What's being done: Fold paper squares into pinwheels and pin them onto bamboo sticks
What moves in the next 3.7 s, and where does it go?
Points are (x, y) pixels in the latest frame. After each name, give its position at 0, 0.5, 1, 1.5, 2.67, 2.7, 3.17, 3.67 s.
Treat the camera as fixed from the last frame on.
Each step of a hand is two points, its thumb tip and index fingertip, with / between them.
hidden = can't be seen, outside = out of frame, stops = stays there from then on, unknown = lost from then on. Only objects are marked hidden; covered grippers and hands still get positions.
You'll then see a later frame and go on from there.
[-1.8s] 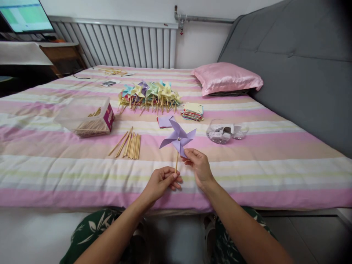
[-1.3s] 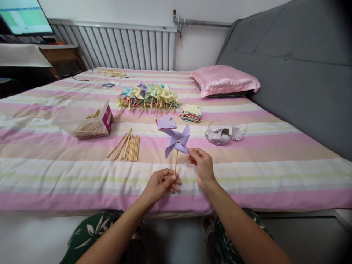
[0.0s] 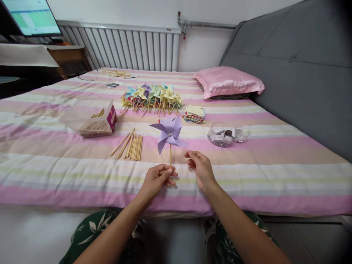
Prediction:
purple paper pinwheel on a stick: (170, 136) (168, 136) (147, 126) (129, 122) (116, 135) (115, 135) (121, 128) (143, 105)
left hand: (175, 168)/(175, 170) (174, 168)/(175, 170) (156, 156)/(157, 157) (138, 153)/(142, 152) (121, 172)/(131, 170) (121, 172)/(131, 169) (125, 170)/(132, 167) (136, 176)/(141, 179)
right hand: (189, 152)/(187, 155) (186, 154)/(184, 157) (183, 157)/(181, 161) (166, 167)/(167, 169) (118, 167)/(121, 169) (118, 167)/(121, 168) (118, 159)/(123, 161) (137, 137)/(143, 138)

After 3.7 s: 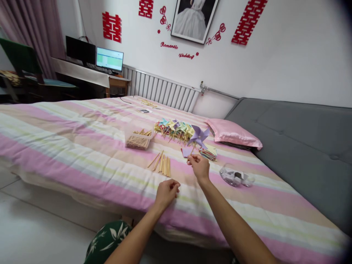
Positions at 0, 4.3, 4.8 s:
purple paper pinwheel on a stick: (198, 137) (179, 125) (179, 125)
right hand: (189, 155)/(188, 157) (231, 201)/(228, 194) (228, 194)/(225, 193)

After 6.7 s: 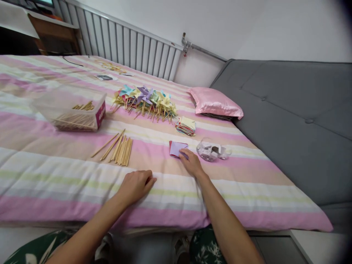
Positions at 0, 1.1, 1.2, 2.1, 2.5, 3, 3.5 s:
purple paper square: (178, 149) (178, 149) (178, 149) (178, 148) (182, 148) (189, 146) (166, 158)
left hand: (154, 178)/(148, 183) (155, 177)/(149, 182) (155, 178)/(149, 182) (155, 178)/(149, 183) (155, 177)/(149, 182) (155, 178)/(149, 183) (148, 168)/(146, 174)
right hand: (180, 155)/(179, 151) (173, 155)/(179, 151) (173, 155)/(178, 151) (181, 153)/(178, 153) (188, 151)/(186, 150) (195, 149)/(194, 148) (175, 167)/(171, 163)

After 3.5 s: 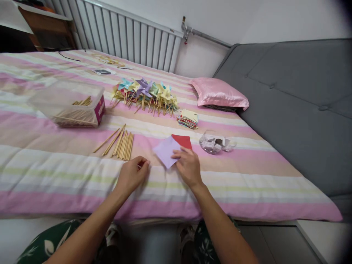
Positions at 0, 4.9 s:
purple paper square: (167, 152) (170, 165)
right hand: (177, 161)/(173, 157) (179, 168)/(183, 164)

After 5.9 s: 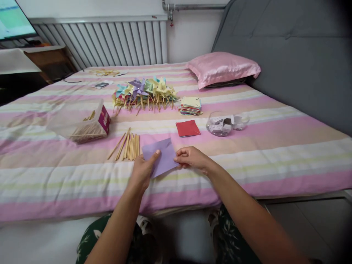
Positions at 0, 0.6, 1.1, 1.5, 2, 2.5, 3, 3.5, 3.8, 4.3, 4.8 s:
purple paper square: (160, 157) (170, 166) (171, 165) (171, 155) (168, 149) (172, 144) (173, 140) (169, 152) (165, 159) (153, 153) (160, 156)
left hand: (161, 151)/(161, 151) (165, 152)/(168, 157) (162, 153)/(164, 159) (173, 163)/(169, 167) (171, 158)/(169, 160) (168, 156)/(169, 162) (169, 159)/(170, 161) (161, 155)/(163, 151) (164, 155)/(163, 154) (151, 151)/(148, 149) (156, 151)/(157, 150)
right hand: (172, 160)/(176, 160) (175, 150)/(174, 152) (175, 149)/(176, 151) (180, 141)/(179, 141) (174, 152)/(172, 147) (177, 148)/(175, 145) (178, 146)/(180, 141) (175, 157)/(173, 148) (173, 162)/(168, 151) (175, 163)/(165, 153) (170, 164)/(166, 163)

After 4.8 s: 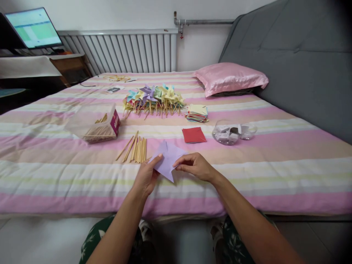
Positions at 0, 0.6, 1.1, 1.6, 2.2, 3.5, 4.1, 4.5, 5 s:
purple paper square: (168, 160) (172, 163) (173, 163) (174, 164) (174, 164) (174, 163) (174, 163) (178, 162) (176, 165)
left hand: (164, 155)/(164, 154) (171, 160)/(173, 164) (174, 163)/(175, 164) (176, 164)/(176, 163) (177, 164)/(175, 164) (176, 162)/(175, 160) (178, 162)/(176, 160) (178, 165)/(178, 165) (178, 164)/(176, 162)
right hand: (177, 168)/(173, 168) (178, 164)/(180, 167) (179, 163)/(182, 166) (179, 163)/(182, 166) (179, 163)/(182, 166) (184, 152)/(187, 141) (178, 162)/(178, 157) (181, 159)/(180, 151) (179, 161)/(178, 153)

